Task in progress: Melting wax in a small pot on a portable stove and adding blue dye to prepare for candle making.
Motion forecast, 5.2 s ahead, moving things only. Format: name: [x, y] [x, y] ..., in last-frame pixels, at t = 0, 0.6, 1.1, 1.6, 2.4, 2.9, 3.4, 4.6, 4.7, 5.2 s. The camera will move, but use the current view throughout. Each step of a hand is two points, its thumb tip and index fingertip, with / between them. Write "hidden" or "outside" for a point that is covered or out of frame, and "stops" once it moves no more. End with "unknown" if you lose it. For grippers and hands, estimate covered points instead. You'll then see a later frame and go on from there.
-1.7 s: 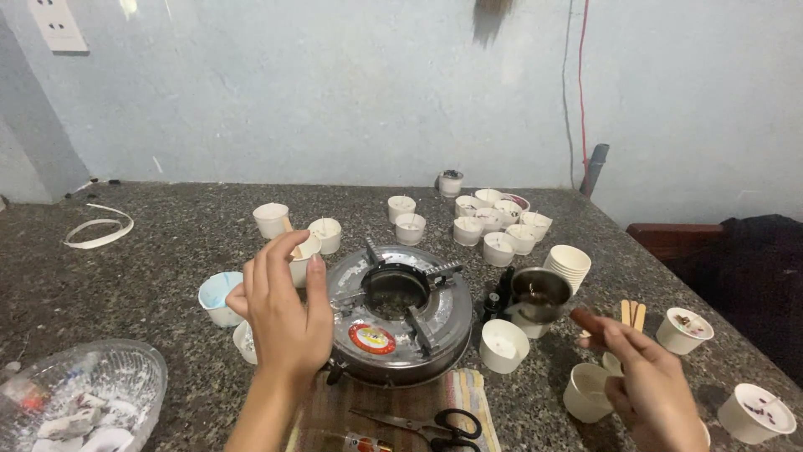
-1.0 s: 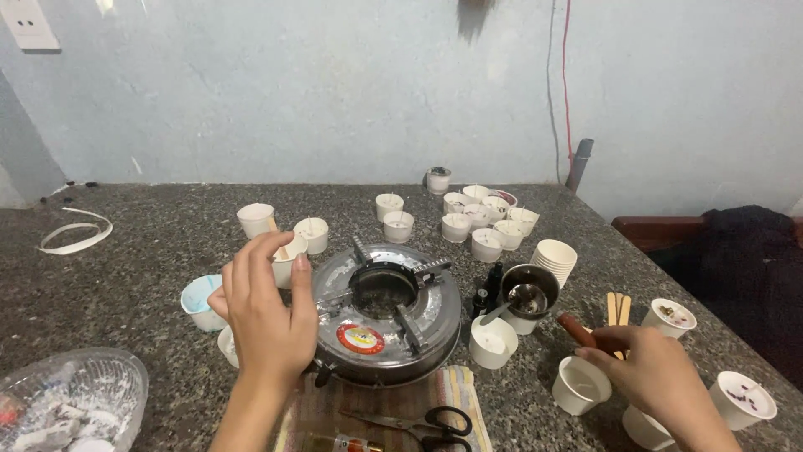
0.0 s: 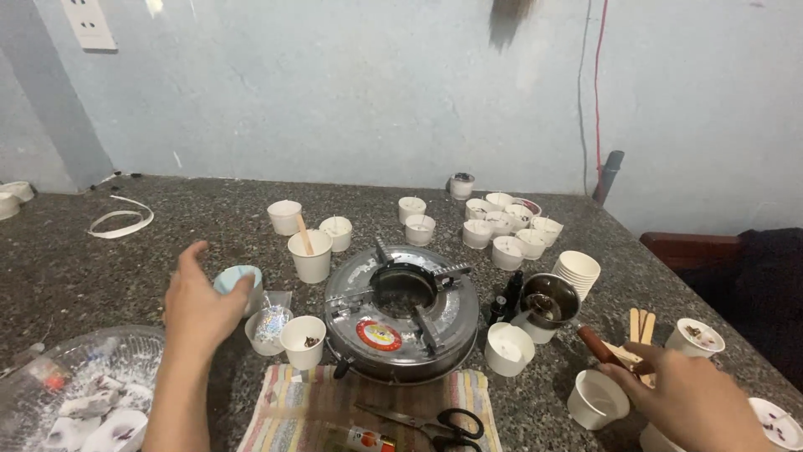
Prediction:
black-handled scissors: [433, 427] [423, 424] [437, 421] [427, 294] [441, 321] [445, 325] [439, 332] [435, 340] [435, 338] [440, 332]
paper cup with blue gel: [240, 288] [244, 285] [251, 283] [241, 261] [377, 290] [387, 297] [394, 301] [395, 303] [391, 300] [378, 295]
left hand: [248, 275]/[203, 244] [252, 305]/[217, 256] [269, 305]/[223, 253] [269, 278]/[226, 250] [380, 336]/[382, 251] [390, 336]/[394, 261] [392, 335]/[396, 260] [398, 338]/[388, 257] [394, 335]/[383, 254] [381, 331]/[377, 253]
right hand: [602, 369]/[624, 352] [442, 449]/[429, 419] [471, 441]/[444, 419] [446, 321]/[437, 294] [458, 356]/[454, 319] [462, 359]/[456, 329] [454, 367]/[448, 335] [450, 375]/[445, 345] [451, 371]/[446, 342] [458, 370]/[453, 333]

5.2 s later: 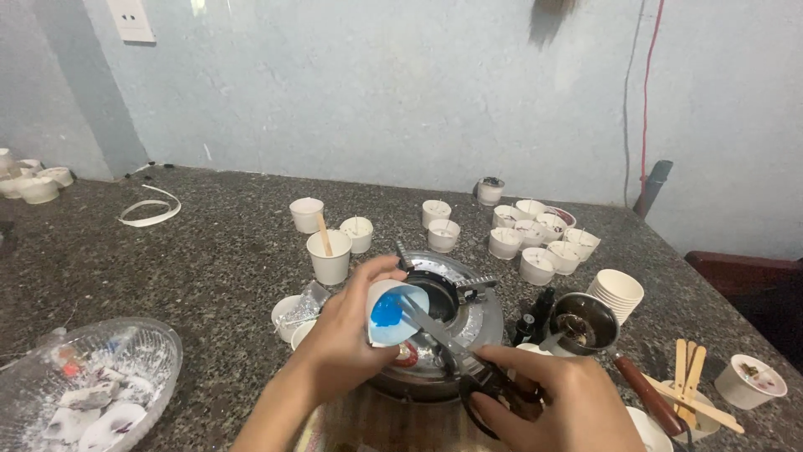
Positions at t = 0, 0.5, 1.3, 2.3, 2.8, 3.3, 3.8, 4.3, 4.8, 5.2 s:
black-handled scissors: [462, 357] [449, 361] [501, 320] [498, 326] [484, 331] [470, 334] [471, 321] [462, 330] [442, 338] [478, 329]
paper cup with blue gel: [395, 313] [407, 322] [259, 258] [236, 298] stops
lighter with orange button: hidden hidden hidden hidden hidden hidden [362, 284] [360, 300] [359, 312] [318, 288]
small blue gel piece: hidden hidden [438, 250] [450, 269] [436, 279] [424, 286] [417, 255] [400, 260] [383, 280] [429, 279]
left hand: [396, 348]/[397, 263] [413, 360]/[408, 268] [291, 264]/[233, 244] [380, 393]/[382, 395] [380, 423]/[370, 434] [385, 421]/[377, 443] [373, 278]/[387, 292] [349, 266]/[385, 299] [354, 286]/[363, 331] [304, 259]/[332, 309]
right hand: [479, 400]/[475, 357] [470, 407]/[461, 363] [516, 351]/[509, 316] [509, 351]/[510, 324] [493, 357]/[495, 330] [479, 359]/[481, 334] [481, 355]/[480, 323] [473, 366]/[468, 328] [466, 381]/[458, 342] [486, 355]/[487, 330]

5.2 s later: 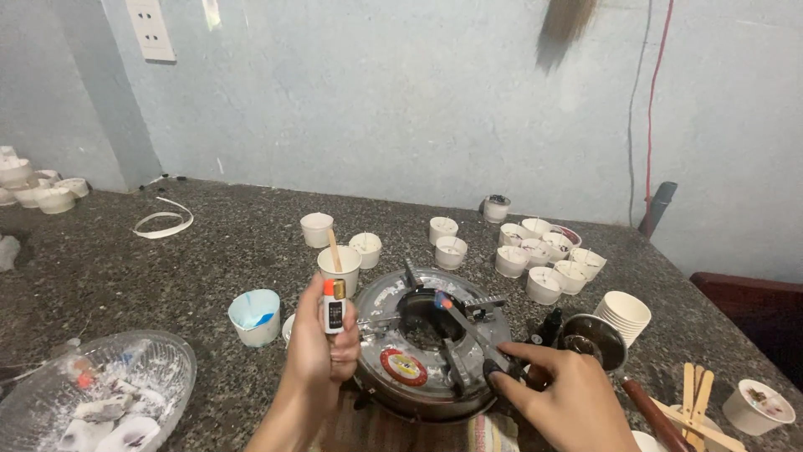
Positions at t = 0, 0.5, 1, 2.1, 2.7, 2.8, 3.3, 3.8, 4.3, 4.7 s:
black-handled scissors: [489, 352] [482, 355] [498, 336] [511, 335] [451, 374] [451, 372] [454, 387] [444, 399] [448, 396] [451, 377]
paper cup with blue gel: [255, 316] [255, 316] [255, 316] [261, 306] [375, 316] [386, 329] [410, 350] [416, 358] [404, 348] [396, 340]
lighter with orange button: [334, 308] [321, 300] [379, 444] hidden hidden hidden hidden hidden outside outside
left hand: [321, 279]/[348, 329] [310, 269]/[336, 318] outside [282, 310]/[223, 277] [386, 354]/[344, 262] [396, 367]/[362, 271] [421, 382]/[412, 296] [424, 385]/[420, 303] [413, 383]/[396, 278] [412, 372]/[381, 272]
right hand: [498, 378]/[498, 353] [491, 381]/[496, 356] [501, 362]/[502, 334] [513, 363]/[519, 331] [475, 425]/[466, 369] [473, 425]/[466, 371] [475, 434]/[465, 387] [462, 444]/[460, 399] [454, 431]/[449, 393] [464, 419]/[461, 376]

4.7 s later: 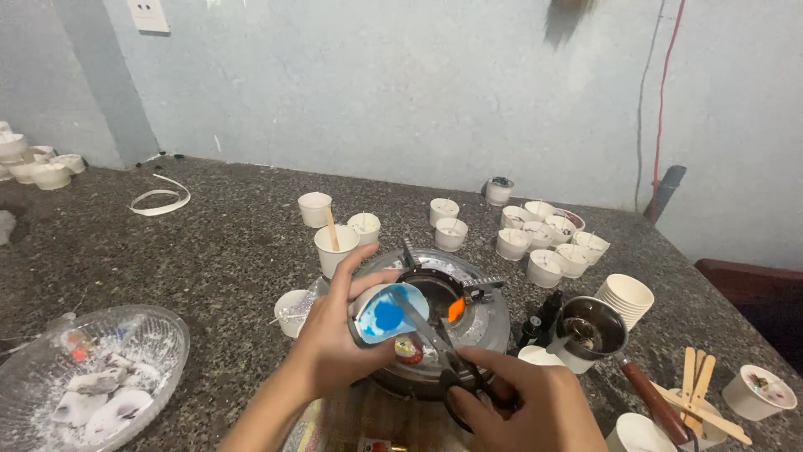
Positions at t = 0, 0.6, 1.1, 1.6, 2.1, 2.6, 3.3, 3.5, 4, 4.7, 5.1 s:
black-handled scissors: [447, 354] [453, 364] [454, 376] [452, 370] [452, 361] [498, 326] [496, 341] [494, 337] [510, 320] [444, 433] [389, 443]
paper cup with blue gel: [390, 314] [390, 320] [400, 328] [401, 330] [390, 321] [334, 269] [253, 249] [255, 252] [250, 256] [252, 284] [252, 285]
small blue gel piece: hidden hidden hidden hidden hidden [447, 267] [458, 290] [453, 292] [429, 316] stops
left hand: [406, 346]/[377, 246] [380, 363]/[397, 253] [399, 368]/[408, 266] [407, 367]/[410, 270] [389, 363]/[395, 254] [360, 301]/[318, 223] [288, 256]/[232, 226] [287, 258]/[231, 232] [281, 261]/[230, 237] [272, 276]/[222, 253] [268, 266]/[222, 242]
right hand: [458, 395]/[457, 353] [479, 411]/[468, 361] [470, 432]/[465, 372] [467, 411]/[463, 365] [476, 407]/[468, 361] [504, 359]/[511, 324] [502, 371]/[507, 338] [502, 367]/[510, 333] [512, 343]/[521, 303] outside/[437, 433] [535, 397]/[532, 376]

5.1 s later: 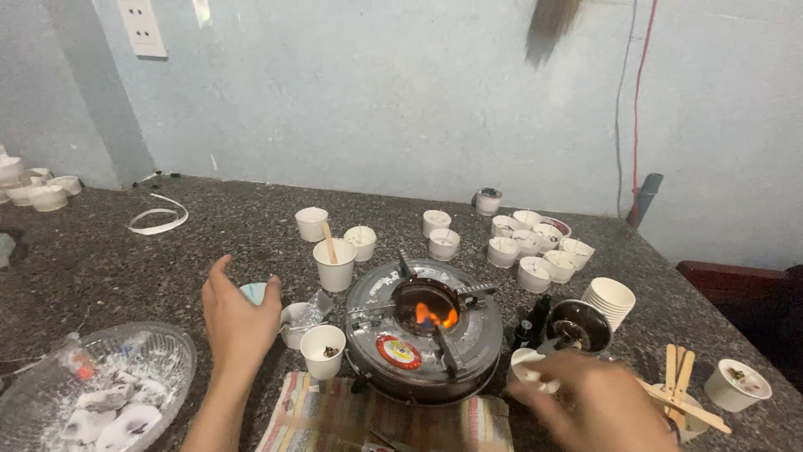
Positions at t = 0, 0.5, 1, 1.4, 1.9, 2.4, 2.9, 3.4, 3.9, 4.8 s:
small metal pot with wooden handle: [577, 328] [576, 327] [570, 315] [570, 297] [438, 286] [439, 290] stops
metal spoon: [557, 339] [557, 339] [557, 339] [557, 339] [423, 286] [435, 273] [439, 280] stops
left hand: [271, 279]/[226, 258] [272, 276]/[230, 251] [275, 273]/[233, 245] [282, 268]/[241, 240] [419, 302]/[413, 277] [426, 247]/[427, 274] [429, 258]/[434, 269] [434, 267]/[429, 291] [437, 268]/[438, 291] [438, 268]/[446, 273]
right hand: [526, 394]/[523, 375] [617, 377]/[636, 378] [630, 345]/[649, 364] [622, 337]/[635, 349] [486, 327]/[491, 325] [487, 334]/[487, 330] [487, 339]/[486, 330] [486, 338]/[481, 325] [489, 334]/[481, 327] [483, 335]/[475, 326]

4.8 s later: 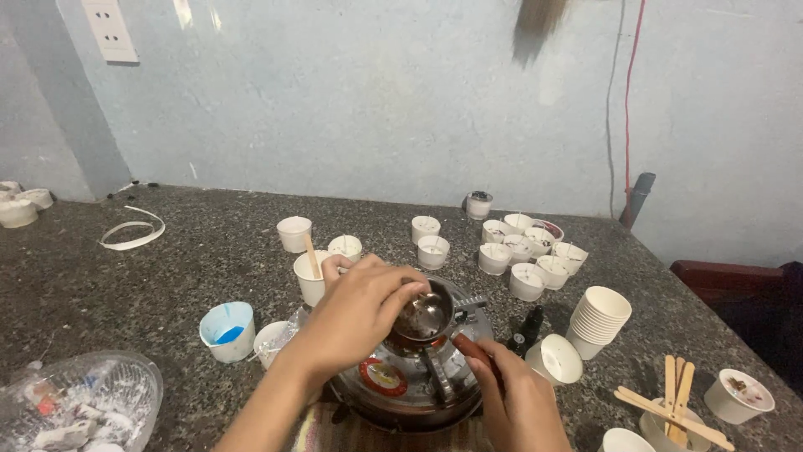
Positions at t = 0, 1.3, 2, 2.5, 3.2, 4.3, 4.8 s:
metal spoon: [422, 308] [415, 313] [413, 315] [416, 321] [407, 315] [425, 303] [430, 302]
left hand: [419, 286]/[429, 290] [417, 290]/[418, 309] [415, 295]/[409, 313] [425, 307]/[428, 329] [412, 290]/[409, 318] [415, 295]/[424, 294] [415, 295]/[428, 298]
right hand: [470, 355]/[463, 343] [471, 363]/[463, 347] [469, 365]/[461, 348] [466, 363]/[464, 349] [468, 365]/[459, 351] [477, 360]/[473, 337] [479, 358]/[481, 337]

